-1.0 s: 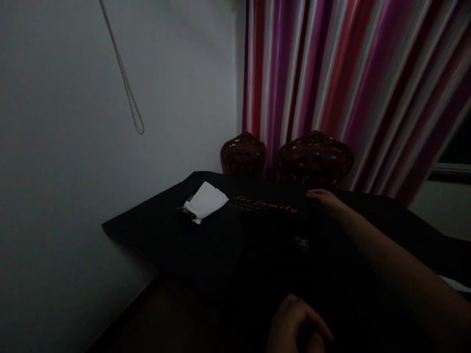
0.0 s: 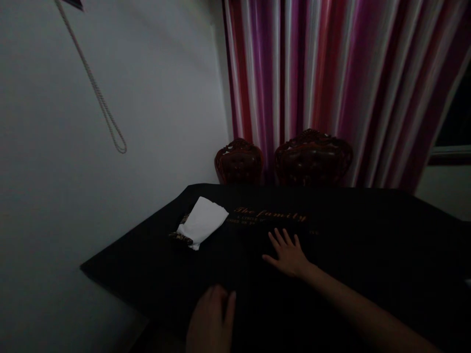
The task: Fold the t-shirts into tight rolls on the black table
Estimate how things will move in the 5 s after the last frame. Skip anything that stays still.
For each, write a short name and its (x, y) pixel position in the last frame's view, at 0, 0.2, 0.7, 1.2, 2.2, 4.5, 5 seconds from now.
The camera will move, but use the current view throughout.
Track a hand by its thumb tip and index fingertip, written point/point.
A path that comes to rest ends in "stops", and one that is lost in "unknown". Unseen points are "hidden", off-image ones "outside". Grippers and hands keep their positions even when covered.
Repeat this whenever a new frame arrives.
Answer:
black t-shirt with small white logo: (272, 284) (268, 285) (273, 275) (283, 283) (294, 327) hidden hidden
white t-shirt with blue print: (202, 222) (202, 222) (202, 222) (202, 222) (202, 222) (206, 218) (239, 237)
right hand: (263, 257)/(270, 236) (262, 257)/(270, 235) (264, 255)/(272, 234) (290, 244)/(285, 231) outside unknown

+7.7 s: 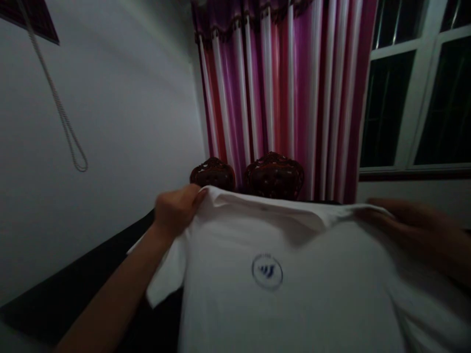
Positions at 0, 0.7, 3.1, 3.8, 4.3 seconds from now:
white t-shirt with blue print: (283, 289) (263, 304) (279, 314) (265, 297) (265, 294)
left hand: (205, 194)/(196, 198) (219, 266)/(220, 252) (197, 324)/(202, 330) (220, 252)/(216, 252) (230, 243)/(227, 242)
right hand: (356, 204)/(357, 211) (317, 302)/(306, 277) (249, 234)/(249, 236) (234, 264)/(230, 262) (274, 233)/(276, 234)

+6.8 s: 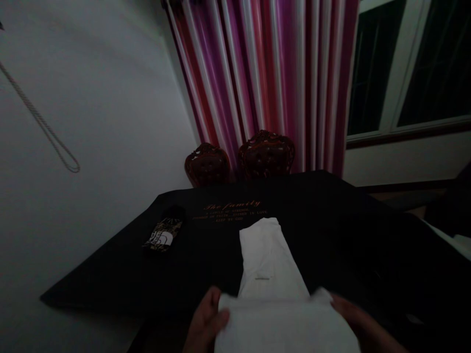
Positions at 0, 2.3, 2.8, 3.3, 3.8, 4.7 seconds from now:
black t-shirt with camouflage graphic: (163, 232) (163, 232) (166, 229) (260, 271) (257, 279) (278, 275)

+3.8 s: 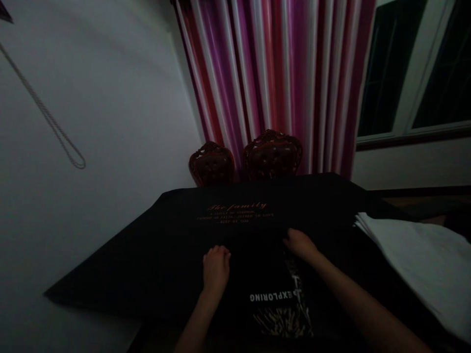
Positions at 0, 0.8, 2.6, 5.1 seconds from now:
black t-shirt with camouflage graphic: (265, 289) (296, 299) (279, 251) hidden
left hand: (245, 265)/(240, 253) (281, 277)/(282, 264) (186, 198)/(180, 188) unknown
right hand: (287, 241)/(289, 241) (288, 219)/(293, 218) (329, 167)/(336, 165) unknown

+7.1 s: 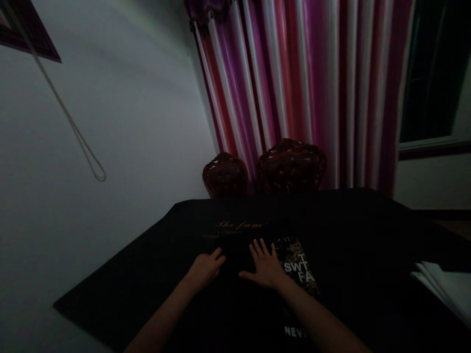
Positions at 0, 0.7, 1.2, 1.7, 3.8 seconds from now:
black t-shirt with camouflage graphic: (272, 299) (278, 296) (279, 344) outside outside
left hand: (215, 270)/(225, 263) (241, 285)/(254, 264) (234, 303)/(234, 286) outside unknown
right hand: (241, 269)/(251, 244) (257, 248)/(254, 236) (273, 261)/(275, 249) outside outside

